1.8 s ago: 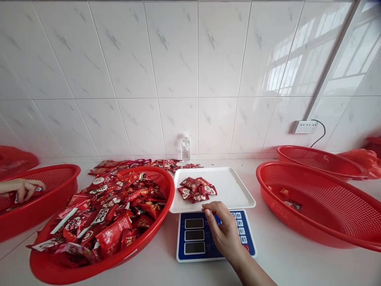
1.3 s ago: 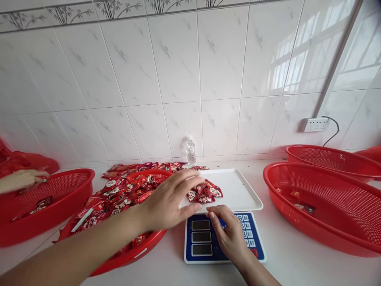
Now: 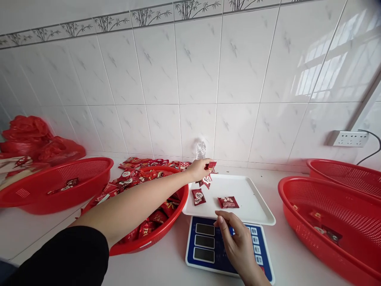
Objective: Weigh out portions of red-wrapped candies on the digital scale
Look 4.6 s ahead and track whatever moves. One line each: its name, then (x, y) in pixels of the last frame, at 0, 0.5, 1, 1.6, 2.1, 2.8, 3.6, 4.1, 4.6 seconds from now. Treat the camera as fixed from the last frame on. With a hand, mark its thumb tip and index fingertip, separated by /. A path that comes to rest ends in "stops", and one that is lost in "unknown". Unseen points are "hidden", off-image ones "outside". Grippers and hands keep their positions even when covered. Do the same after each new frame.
bunch of red-wrapped candies: (207, 176) (204, 173) (205, 191) (213, 201) (209, 199) (222, 199) (219, 194) (213, 189) (214, 192)
left hand: (210, 172)/(216, 165) (207, 169)/(209, 162) (207, 185)/(208, 182) (212, 195)/(211, 190) (208, 187)/(212, 182) (236, 211)/(227, 194) (227, 198)/(220, 190) (218, 177)/(216, 176) (218, 182)/(219, 180)

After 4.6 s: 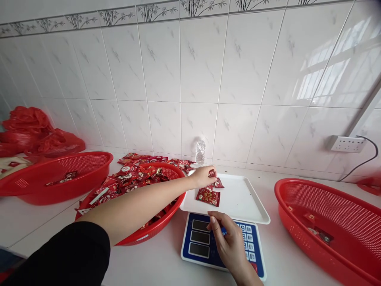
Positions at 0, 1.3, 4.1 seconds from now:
bunch of red-wrapped candies: (211, 189) (220, 182) hidden
left hand: (216, 180)/(217, 179) (224, 193)/(221, 180) (171, 182)/(179, 182)
right hand: (213, 220)/(207, 216) (211, 220)/(205, 217) (209, 232)/(203, 227)

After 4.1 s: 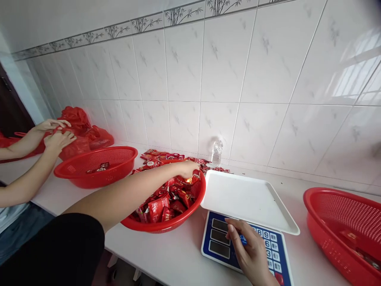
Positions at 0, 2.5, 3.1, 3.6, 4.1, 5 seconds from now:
handful of bright red candy packets: (195, 174) (221, 193) stops
handful of dark red candy packets: hidden (215, 169) (234, 196) (239, 205) stops
left hand: (191, 177)/(199, 178) (210, 170)/(213, 171) (225, 195)/(228, 184) unknown

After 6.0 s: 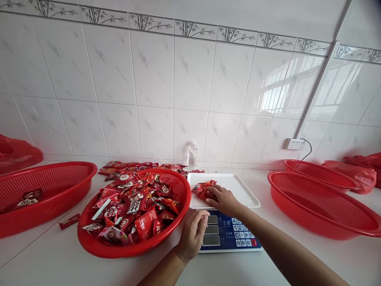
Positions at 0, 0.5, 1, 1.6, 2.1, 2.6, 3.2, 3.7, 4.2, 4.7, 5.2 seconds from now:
handful of bright red candy packets: (202, 189) (202, 189) (202, 189) (202, 189) (202, 189) (199, 189) (200, 189) (252, 175) hidden hidden hidden
handful of dark red candy packets: (211, 193) (211, 189) (246, 177) hidden hidden hidden hidden hidden hidden hidden hidden
left hand: (205, 218)/(210, 218) (207, 219)/(211, 223) (208, 220)/(212, 224) (209, 220)/(213, 225) (208, 221)/(213, 227) (208, 221)/(212, 228) (208, 220)/(212, 227) (208, 219)/(212, 225) (209, 219)/(212, 225) (225, 253)/(230, 255) (167, 213)/(173, 210)
right hand: (207, 199)/(206, 188) (208, 191)/(209, 189) (238, 173)/(238, 175) unknown

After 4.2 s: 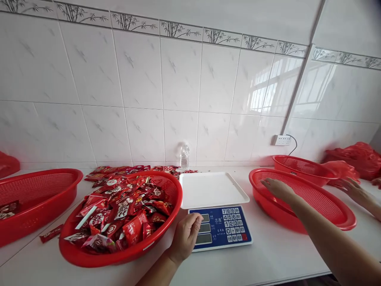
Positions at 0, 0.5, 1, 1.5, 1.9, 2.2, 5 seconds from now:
red and white candy packets: hidden hidden hidden (171, 204) (172, 203) (170, 187) (212, 195)
left hand: (200, 219)/(204, 225) (213, 252)/(219, 253) (159, 217)/(165, 214) (170, 215)/(167, 200) (164, 213)/(172, 204) (162, 196)/(168, 193) (163, 205)/(170, 199)
right hand: (263, 179)/(265, 183) (199, 227)/(192, 219) (206, 228)/(200, 226) (207, 226)/(199, 224) (206, 225)/(199, 225) (206, 225)/(199, 225) (205, 222)/(197, 224)

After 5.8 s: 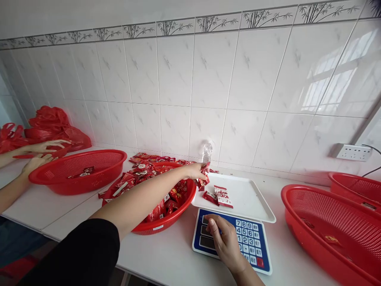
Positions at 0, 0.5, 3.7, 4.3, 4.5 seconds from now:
handful of red-wrapped candies: (204, 176) (216, 186) stops
small red-wrapped candy: hidden hidden (185, 184) (205, 179) (208, 186)
left hand: (207, 181)/(209, 173) (210, 192)/(217, 183) (183, 189)/(184, 187) (202, 181)/(206, 180) (206, 188)/(211, 187)

